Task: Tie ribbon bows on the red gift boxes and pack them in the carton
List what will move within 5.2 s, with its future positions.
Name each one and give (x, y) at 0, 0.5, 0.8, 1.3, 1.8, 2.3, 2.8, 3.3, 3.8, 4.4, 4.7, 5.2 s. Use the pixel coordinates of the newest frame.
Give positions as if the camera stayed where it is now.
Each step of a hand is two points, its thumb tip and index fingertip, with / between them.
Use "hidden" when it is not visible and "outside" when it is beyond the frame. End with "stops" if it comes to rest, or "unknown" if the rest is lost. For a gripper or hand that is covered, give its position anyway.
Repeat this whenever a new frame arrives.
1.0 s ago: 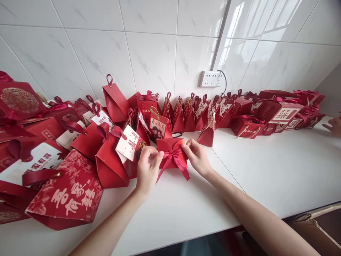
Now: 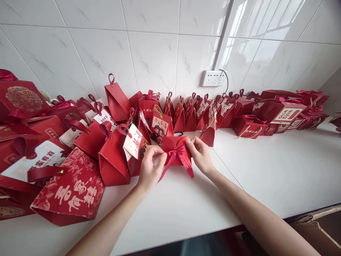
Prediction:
left hand: (165, 153)/(164, 155) (163, 152)/(160, 148) (165, 152)/(161, 150) (165, 154)/(162, 153) (164, 155)/(169, 154) (164, 154)/(165, 156) (162, 152)/(161, 151) (157, 150)/(158, 148) (156, 150)/(157, 148) (156, 149)/(155, 147) (156, 148)/(154, 148) (160, 149)/(158, 149)
right hand: (187, 139)/(192, 149) (186, 140)/(192, 150) (187, 140)/(193, 150) (187, 140)/(192, 151) (187, 141)/(192, 151) (187, 140)/(192, 150) (187, 141)/(192, 150) (183, 147)/(190, 154) (183, 147)/(191, 154) (179, 171)/(178, 135) (181, 165)/(178, 134) (180, 160)/(183, 134)

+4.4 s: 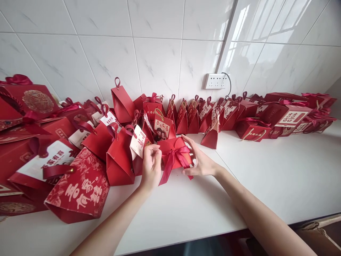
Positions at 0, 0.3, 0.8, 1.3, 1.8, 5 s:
red gift box with ribbon bow: (174, 154) (174, 153) (176, 149) (174, 149) (175, 149) outside
left hand: (160, 150)/(159, 149) (160, 149)/(158, 150) (164, 150)/(162, 150) (177, 166)/(177, 166) (176, 171)/(178, 171) (189, 171)/(185, 173)
right hand: (182, 172)/(181, 136) (184, 167)/(181, 136) (183, 161)/(186, 136) (177, 163)/(184, 137) (177, 164)/(191, 140) outside

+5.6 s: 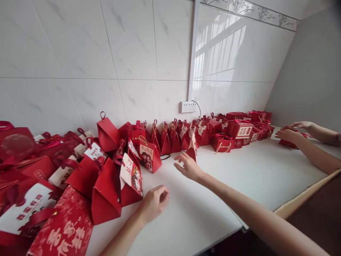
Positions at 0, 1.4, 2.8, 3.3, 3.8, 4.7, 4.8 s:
red gift box with bow, gold emblem and red cord: hidden hidden (160, 165) (175, 184) (167, 168) (165, 165) (165, 162)
left hand: (167, 195)/(168, 199) outside (166, 176)/(148, 161) (160, 178)/(156, 161) (167, 183)/(151, 161) (162, 176)/(152, 157) (160, 176)/(154, 158)
right hand: (174, 164)/(174, 162) (154, 176)/(154, 171) (174, 155)/(166, 159) unknown

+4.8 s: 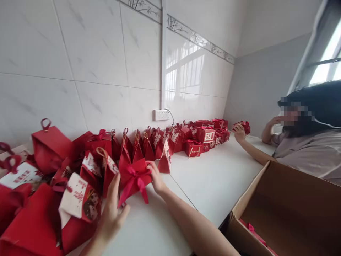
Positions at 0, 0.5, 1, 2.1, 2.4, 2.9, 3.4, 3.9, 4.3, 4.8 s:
red gift box with bow, gold emblem and red cord: (134, 178) (140, 175) (131, 190) (128, 194) (127, 192) (129, 194) (131, 185) stops
left hand: (127, 196)/(119, 175) (125, 190)/(121, 188) (120, 187)/(118, 186) (113, 192)/(116, 189) (112, 192)/(112, 191) (114, 189)/(110, 186) (121, 189)/(117, 193) (119, 187)/(119, 190) (118, 188)/(118, 192) (116, 187)/(118, 190)
right hand: (148, 164)/(145, 165) (150, 167)/(149, 163) (139, 179)/(138, 170) (132, 189)/(135, 184) (137, 181)/(137, 183) (136, 175)/(138, 180) (141, 180)/(141, 181) (143, 179)/(147, 183) (143, 177)/(146, 183) (142, 177)/(146, 177)

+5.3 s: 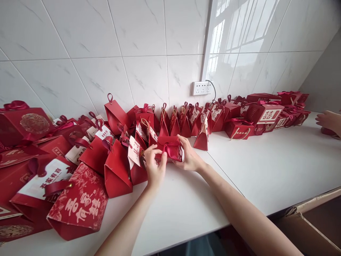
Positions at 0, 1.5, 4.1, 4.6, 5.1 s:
red gift box with bow, gold emblem and red cord: (169, 149) (184, 134) outside hidden hidden
left hand: (164, 153)/(162, 154) (173, 167)/(176, 163) unknown
right hand: (175, 161)/(176, 135) (193, 134)/(179, 133) outside unknown

